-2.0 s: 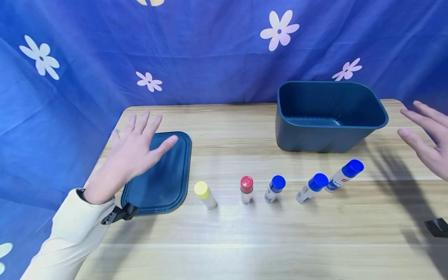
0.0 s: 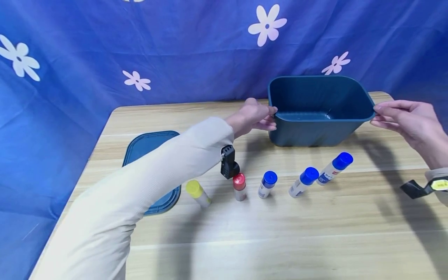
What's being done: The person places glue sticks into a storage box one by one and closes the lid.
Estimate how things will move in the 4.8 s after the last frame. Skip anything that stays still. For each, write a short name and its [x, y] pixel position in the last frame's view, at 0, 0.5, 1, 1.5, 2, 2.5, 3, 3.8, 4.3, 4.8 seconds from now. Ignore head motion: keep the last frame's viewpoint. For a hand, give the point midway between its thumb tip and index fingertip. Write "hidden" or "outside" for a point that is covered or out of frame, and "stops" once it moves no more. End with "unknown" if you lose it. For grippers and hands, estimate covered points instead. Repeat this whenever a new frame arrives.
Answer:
dark teal storage box: [320, 111] [320, 111] [319, 112] [317, 113] [315, 114] [311, 116] [305, 118] [296, 121] [296, 121] [289, 120]
left hand: [264, 112] [263, 109] [263, 110] [259, 111] [256, 113] [251, 115] [246, 118] [235, 121] [235, 121] [228, 121]
right hand: [364, 105] [366, 106] [364, 107] [363, 109] [361, 111] [358, 114] [353, 117] [344, 121] [344, 121] [336, 120]

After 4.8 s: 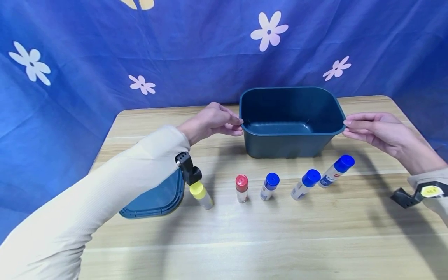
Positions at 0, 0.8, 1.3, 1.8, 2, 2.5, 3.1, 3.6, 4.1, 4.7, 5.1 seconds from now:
dark teal storage box: [290, 123] [278, 127] [271, 130] [267, 132] [265, 133] [262, 136] [262, 140] stops
left hand: [230, 123] [216, 128] [208, 131] [201, 134] [200, 135] [197, 140] [195, 145] [194, 148] [192, 149] [188, 135] [190, 135]
right hand: [337, 123] [323, 125] [316, 129] [311, 131] [310, 133] [309, 137] [308, 141] [308, 144] [307, 145] [342, 134] [353, 145]

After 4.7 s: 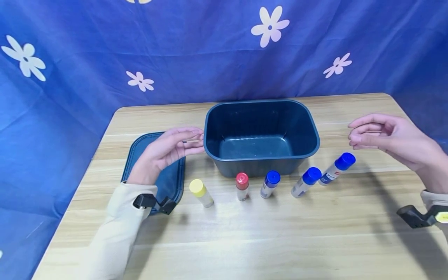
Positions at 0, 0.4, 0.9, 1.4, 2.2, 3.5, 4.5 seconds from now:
blue-capped glue stick: [337, 169] [337, 169] [337, 169] [337, 168] [336, 161] [334, 140] [343, 121]
right hand: [344, 132] [354, 143] [334, 161] [332, 162] [331, 154] [332, 127] [344, 105]

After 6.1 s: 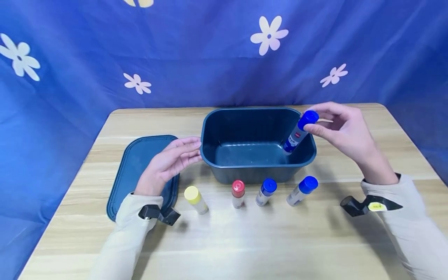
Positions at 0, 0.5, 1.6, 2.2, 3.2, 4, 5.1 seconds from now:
blue-capped glue stick: [300, 132] [290, 136] [281, 141] stops
right hand: [296, 121] [282, 125] [270, 130] [270, 130] [291, 124] [307, 182] [299, 183]

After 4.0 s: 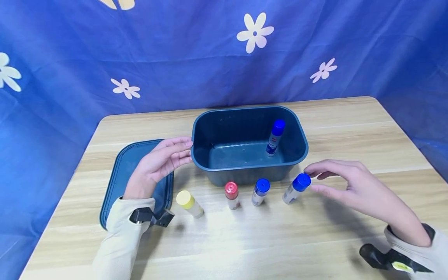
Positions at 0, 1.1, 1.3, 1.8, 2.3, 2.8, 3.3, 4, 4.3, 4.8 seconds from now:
blue-capped glue stick: [296, 188] [296, 185] [296, 184] [300, 178] [302, 177] [309, 173] [314, 163] [318, 153] [319, 152] [317, 146]
right hand: [298, 179] [291, 181] [292, 179] [297, 172] [300, 170] [308, 164] [314, 154] [317, 142] [318, 138] [319, 130]

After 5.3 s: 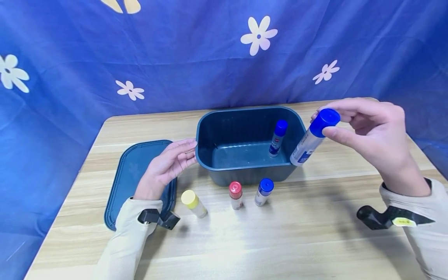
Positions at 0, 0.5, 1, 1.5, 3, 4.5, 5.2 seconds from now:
blue-capped glue stick: [313, 138] [306, 134] [299, 136] [297, 139] [288, 145] [283, 150] [285, 150]
right hand: [315, 120] [307, 117] [298, 120] [294, 125] [284, 135] [271, 144] [271, 142]

